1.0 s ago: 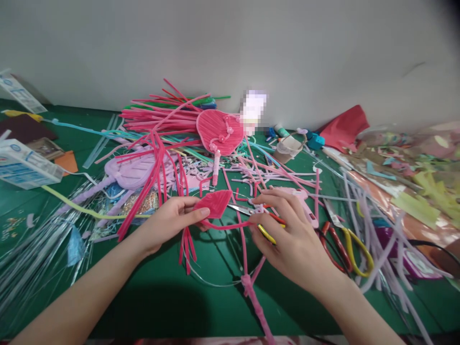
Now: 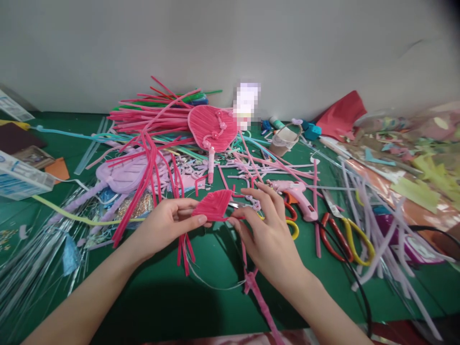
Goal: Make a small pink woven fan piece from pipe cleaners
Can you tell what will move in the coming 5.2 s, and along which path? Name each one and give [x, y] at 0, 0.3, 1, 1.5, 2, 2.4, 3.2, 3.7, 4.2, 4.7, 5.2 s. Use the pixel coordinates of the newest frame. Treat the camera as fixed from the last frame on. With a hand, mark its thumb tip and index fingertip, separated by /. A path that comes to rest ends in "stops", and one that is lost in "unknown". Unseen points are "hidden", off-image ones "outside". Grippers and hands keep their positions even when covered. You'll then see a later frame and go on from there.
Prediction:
pink woven fan piece on wire hoop: [214, 205] [208, 200] [196, 205] [191, 201] [189, 197] [185, 195] [182, 199] [183, 200] [185, 201] [186, 198] [193, 200]
scissors with yellow and red handles: [287, 222] [287, 222] [258, 219] [253, 234] [246, 256] [238, 280] [228, 270] [228, 269] [230, 272] [281, 224] [250, 210]
left hand: [211, 219]/[213, 209] [199, 204]/[198, 193] [195, 198]/[193, 197] [198, 212]/[200, 195] [199, 209]/[198, 185] [195, 207]/[194, 182] [197, 211]/[196, 184] [196, 212]/[196, 186] [200, 215]/[199, 186] [192, 214]/[197, 185] [197, 216]/[199, 189]
right hand: [235, 216]/[233, 217] [288, 215]/[285, 210] [273, 231]/[271, 225] unknown

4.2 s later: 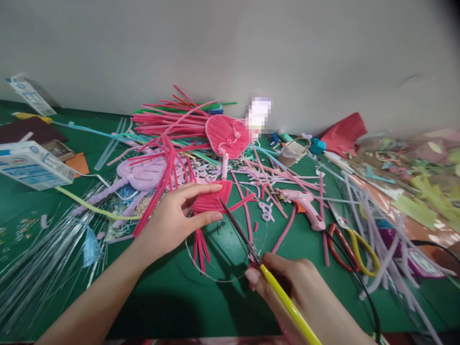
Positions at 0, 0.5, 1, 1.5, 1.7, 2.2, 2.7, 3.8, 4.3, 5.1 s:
pink woven fan piece on wire hoop: [213, 199] [214, 196] [218, 199] [220, 200] [221, 200] [225, 202] stops
scissors with yellow and red handles: [259, 265] [299, 227] [276, 238] stops
pink hot glue gun: [304, 203] [304, 203] [304, 203] [304, 203] [304, 203] [302, 199] [323, 190] [284, 210] [285, 210] [296, 207]
left hand: [228, 212]/[223, 187] [222, 211]/[223, 185] [223, 214]/[223, 190] [226, 213]/[227, 191] [225, 210]/[224, 189] [226, 220]/[227, 190] stops
right hand: [244, 265]/[271, 295] [280, 228]/[306, 247] [289, 227]/[285, 230] [234, 233]/[228, 214] [244, 229]/[238, 211] [293, 207]/[310, 210] [311, 199]/[327, 201] [282, 220]/[292, 230] [282, 220]/[291, 225] [292, 219]/[309, 238]

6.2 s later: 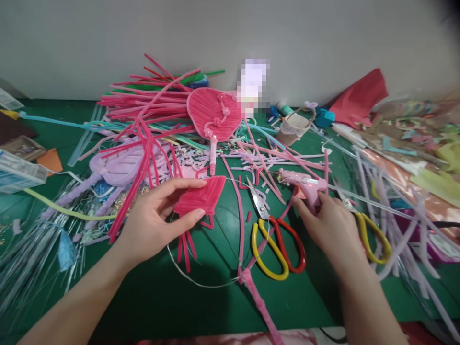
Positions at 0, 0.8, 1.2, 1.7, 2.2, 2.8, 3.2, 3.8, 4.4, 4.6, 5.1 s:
left hand: [205, 210]/[204, 186] [202, 211]/[204, 186] [202, 211]/[205, 186] [201, 210]/[205, 184] [201, 209]/[205, 184] [201, 210]/[204, 185] [201, 210]/[205, 185] [199, 210]/[204, 185] [200, 212]/[204, 185] [198, 211]/[202, 185] [196, 215]/[204, 188]
right hand: [293, 198]/[306, 207] [266, 220]/[262, 209] [260, 222]/[255, 214] [215, 240]/[203, 218] [209, 240]/[206, 216] [213, 239]/[208, 214] [213, 237]/[208, 214] [214, 237]/[205, 212] [239, 211]/[234, 185] [228, 192]/[228, 185] [202, 224]/[210, 221]

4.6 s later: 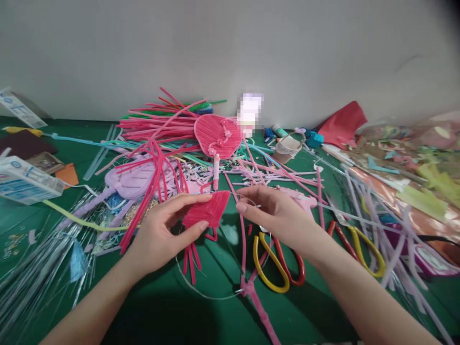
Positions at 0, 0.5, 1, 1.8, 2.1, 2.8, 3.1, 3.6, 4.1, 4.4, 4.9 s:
pink woven fan piece on wire hoop: [208, 211] [208, 213] [209, 214] [215, 210] [216, 211] [211, 213] [204, 221] [201, 225] [203, 219] [208, 219] [209, 217]
left hand: [207, 221]/[210, 199] [206, 225]/[213, 201] [208, 226]/[210, 194] [200, 215]/[193, 226] [205, 221]/[193, 230] [212, 221]/[196, 234] [204, 211]/[198, 219] [200, 211]/[194, 220] [208, 226]/[205, 227] [212, 232]/[209, 225] [217, 230]/[211, 221]
right hand: [233, 205]/[233, 199] [212, 233]/[218, 231] [208, 229]/[210, 227] [219, 231]/[216, 227] [219, 232]/[211, 228] [213, 237]/[212, 233] [206, 244]/[212, 237] [201, 249]/[211, 239] [205, 241]/[209, 236] [221, 209]/[225, 222] [244, 205]/[232, 219]

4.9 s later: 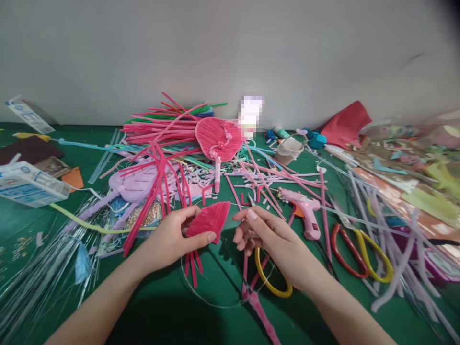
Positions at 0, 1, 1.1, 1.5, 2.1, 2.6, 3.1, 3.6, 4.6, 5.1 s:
pink woven fan piece on wire hoop: [210, 220] [238, 201] [239, 200] [231, 197] [229, 191] [232, 197] [232, 197] [231, 207] [224, 200] [198, 208]
left hand: [218, 234]/[213, 224] [245, 205]/[233, 193] [246, 204]/[233, 193] [229, 192]/[227, 187] [228, 196]/[221, 185] [235, 201]/[227, 193] [236, 202]/[223, 190] [237, 206]/[230, 201] [227, 199]/[225, 189] [197, 194]/[188, 210]
right hand: [244, 209]/[233, 223] [253, 185]/[248, 194] [258, 180]/[251, 188] unknown

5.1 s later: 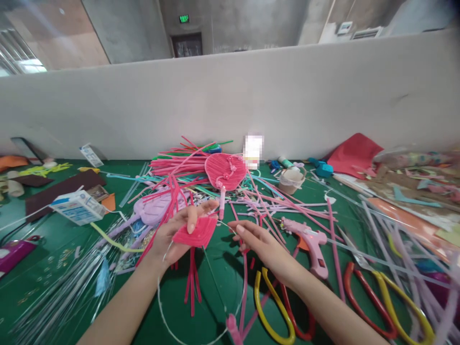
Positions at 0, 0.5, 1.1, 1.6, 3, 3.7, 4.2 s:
pink woven fan piece on wire hoop: [199, 232] [209, 230] [215, 228] [215, 229] [210, 240] stops
left hand: [197, 220]/[190, 233] [209, 212]/[211, 217] [217, 231]/[218, 224] [210, 209]/[207, 233] [217, 216]/[212, 234] stops
right hand: [236, 224]/[227, 225] [238, 225]/[232, 234] [240, 224]/[233, 231] [243, 235]/[233, 234] [336, 264]/[333, 309] [253, 252]/[251, 264] [292, 246]/[293, 271]

